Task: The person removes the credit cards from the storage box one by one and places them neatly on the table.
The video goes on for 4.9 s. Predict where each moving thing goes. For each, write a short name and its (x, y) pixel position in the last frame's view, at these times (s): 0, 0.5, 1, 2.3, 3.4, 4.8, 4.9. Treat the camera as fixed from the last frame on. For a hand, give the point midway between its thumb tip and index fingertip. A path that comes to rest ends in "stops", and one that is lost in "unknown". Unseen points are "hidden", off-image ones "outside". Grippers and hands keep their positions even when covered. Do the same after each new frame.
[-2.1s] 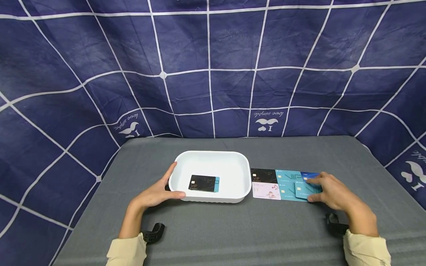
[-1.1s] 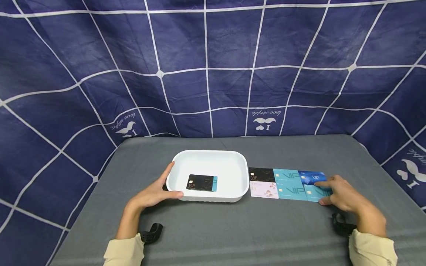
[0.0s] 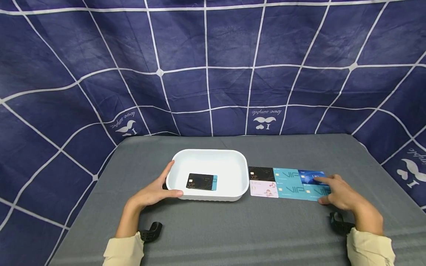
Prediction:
right hand: (319, 191) (319, 191) (319, 190) (221, 188) (193, 176) (196, 186) (196, 186)

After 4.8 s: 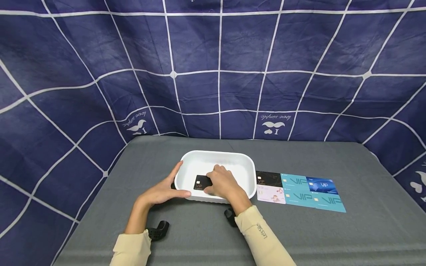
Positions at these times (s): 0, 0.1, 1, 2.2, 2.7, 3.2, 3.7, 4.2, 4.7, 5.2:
black VIP card: (204, 183) (205, 182) (203, 175) (208, 185) (216, 183) (227, 185) (260, 190) (273, 193) (275, 196) (273, 203)
right hand: (203, 187) (204, 187) (199, 178) (205, 190) (214, 187) (224, 190) (256, 194) (270, 197) (271, 199) (269, 206)

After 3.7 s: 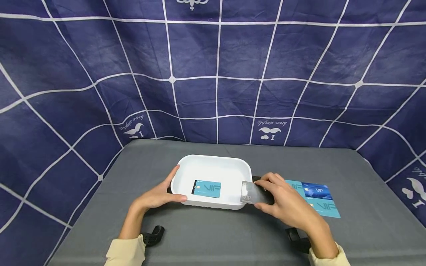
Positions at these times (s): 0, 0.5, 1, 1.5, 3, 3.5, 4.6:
black VIP card: (256, 194) (269, 197) (272, 200) (269, 207) (266, 212) stops
right hand: (252, 198) (266, 201) (268, 204) (265, 211) (263, 217) (264, 219) (265, 220)

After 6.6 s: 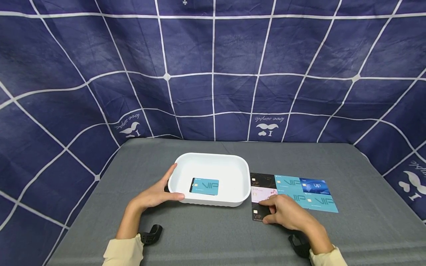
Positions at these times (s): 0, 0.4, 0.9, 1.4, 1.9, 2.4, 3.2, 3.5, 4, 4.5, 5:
right hand: (259, 216) (259, 217) (260, 216) (256, 204) (249, 194) (235, 195) (205, 184) (196, 182) (191, 182) (192, 189) (195, 190)

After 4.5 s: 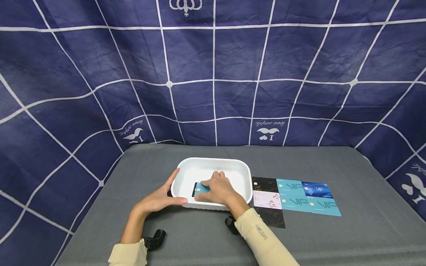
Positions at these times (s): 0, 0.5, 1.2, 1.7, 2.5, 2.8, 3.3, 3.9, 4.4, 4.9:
teal VIP card: (204, 190) (203, 191) (202, 191) (201, 189) (203, 190) (203, 186) (202, 184) (203, 183) (211, 187) (219, 190)
right hand: (194, 193) (198, 194) (201, 196) (201, 194) (199, 198) (196, 189) (196, 186) (197, 185) (205, 189) (212, 192)

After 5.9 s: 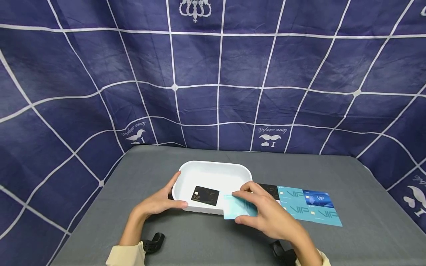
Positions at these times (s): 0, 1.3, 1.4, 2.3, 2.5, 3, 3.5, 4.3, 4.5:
teal VIP card: (240, 208) (285, 215) (287, 214) (296, 222) (297, 225) stops
right hand: (230, 210) (278, 218) (280, 217) (290, 228) (292, 231) (292, 234) (293, 234) (291, 234) (290, 232)

